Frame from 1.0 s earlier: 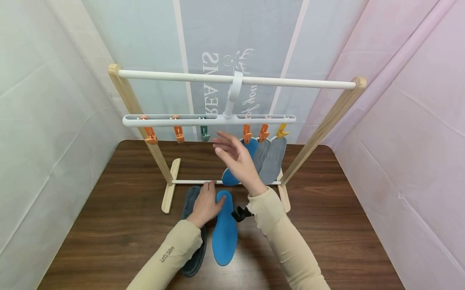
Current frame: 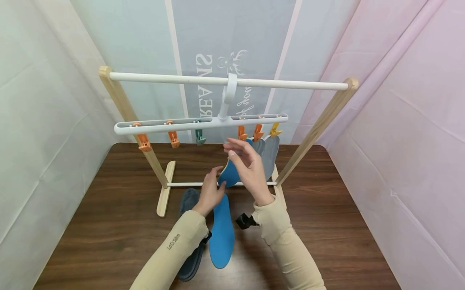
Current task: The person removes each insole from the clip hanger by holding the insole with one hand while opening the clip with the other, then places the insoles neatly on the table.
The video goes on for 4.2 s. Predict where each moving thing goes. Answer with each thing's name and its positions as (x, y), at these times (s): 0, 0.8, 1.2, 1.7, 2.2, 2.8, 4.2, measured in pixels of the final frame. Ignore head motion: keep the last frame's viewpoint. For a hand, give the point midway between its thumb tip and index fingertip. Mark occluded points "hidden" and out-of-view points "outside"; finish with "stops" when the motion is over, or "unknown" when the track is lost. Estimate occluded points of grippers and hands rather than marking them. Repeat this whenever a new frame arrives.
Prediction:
blue insole: (232, 168) (233, 169) (233, 171) (233, 174) (233, 178) (234, 181) (227, 198)
left hand: (227, 175) (223, 181) (222, 183) (222, 185) (222, 188) (224, 192) (217, 213)

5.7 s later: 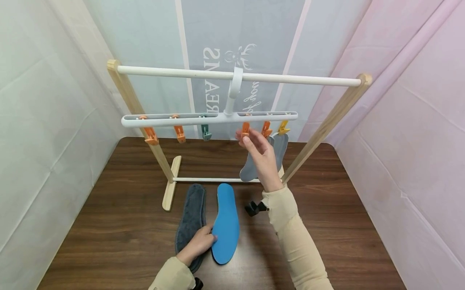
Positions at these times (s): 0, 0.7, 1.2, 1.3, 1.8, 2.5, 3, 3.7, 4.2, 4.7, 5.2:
light gray insole: (251, 167) (251, 167) (251, 167) (251, 167) (251, 167) (251, 167) (259, 160) (260, 159) (260, 161) (259, 165) (259, 170)
left hand: (220, 232) (218, 233) (216, 230) (217, 230) (223, 223) (238, 187) (249, 171) (252, 170) (250, 175) (249, 179) (249, 184)
right hand: (247, 133) (248, 137) (248, 140) (248, 141) (252, 142) (264, 144) (279, 144) (281, 145) (283, 143) (281, 142) (278, 142)

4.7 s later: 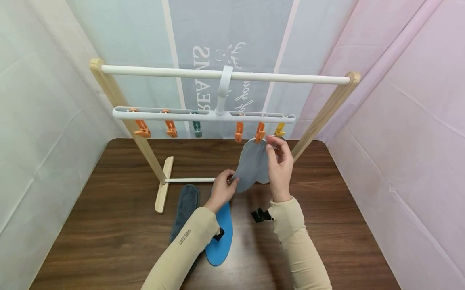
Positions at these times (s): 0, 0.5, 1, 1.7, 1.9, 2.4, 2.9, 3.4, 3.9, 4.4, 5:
light gray insole: (250, 165) (250, 170) (249, 172) (248, 173) (248, 173) (247, 174) (246, 175) (243, 175) (241, 174) (241, 174) (247, 196)
left hand: (241, 178) (242, 184) (242, 186) (241, 186) (241, 186) (241, 187) (240, 187) (236, 193) (235, 192) (236, 193) (242, 211)
right hand: (273, 141) (269, 140) (266, 139) (261, 134) (261, 134) (261, 133) (260, 133) (262, 131) (263, 129) (264, 130) (269, 133)

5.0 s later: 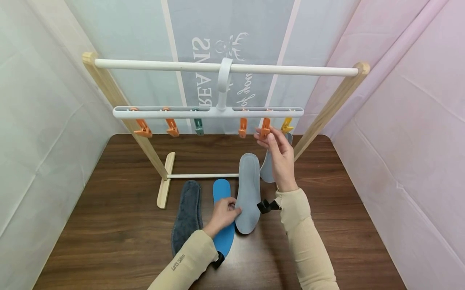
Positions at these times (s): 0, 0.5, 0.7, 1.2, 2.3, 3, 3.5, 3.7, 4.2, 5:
light gray insole: (248, 194) (250, 205) (252, 208) (255, 216) (255, 218) stops
left hand: (243, 209) (244, 220) (248, 223) (250, 231) (251, 228) (251, 232) (251, 235) (250, 235) (250, 235) (257, 185)
right hand: (272, 130) (275, 132) (274, 133) (274, 140) (287, 144) (296, 143) (301, 144) (302, 144) (304, 142) (305, 139)

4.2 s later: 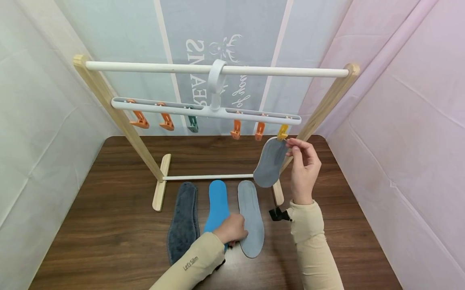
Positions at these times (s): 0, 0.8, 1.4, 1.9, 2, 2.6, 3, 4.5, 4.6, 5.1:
light gray insole: (270, 163) (270, 163) (267, 162) (268, 167) (267, 168) (265, 172) (265, 173) (268, 181) (268, 184) (261, 194)
left hand: (246, 235) (253, 186) (265, 176) (263, 176) (264, 177) (263, 180) (264, 183) (263, 193) (264, 195) (259, 200)
right hand: (298, 142) (298, 139) (295, 139) (294, 139) (293, 139) (288, 136) stops

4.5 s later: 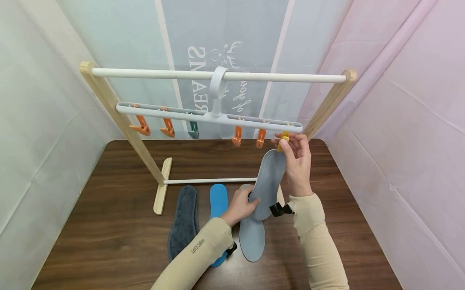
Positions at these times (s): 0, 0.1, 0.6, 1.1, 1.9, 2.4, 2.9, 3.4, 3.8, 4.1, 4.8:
light gray insole: (267, 184) (267, 187) (261, 192) (257, 195) (249, 203) (249, 205) (249, 212) (250, 218) (252, 221) stops
left hand: (264, 196) (264, 199) (260, 203) (256, 206) (249, 215) (248, 217) (250, 224) (251, 229) (252, 231) (252, 232) (247, 220)
right hand: (289, 138) (289, 138) (287, 140) (288, 138) (290, 139) (290, 139) (289, 142) (286, 147) (285, 151) (286, 153) (285, 159)

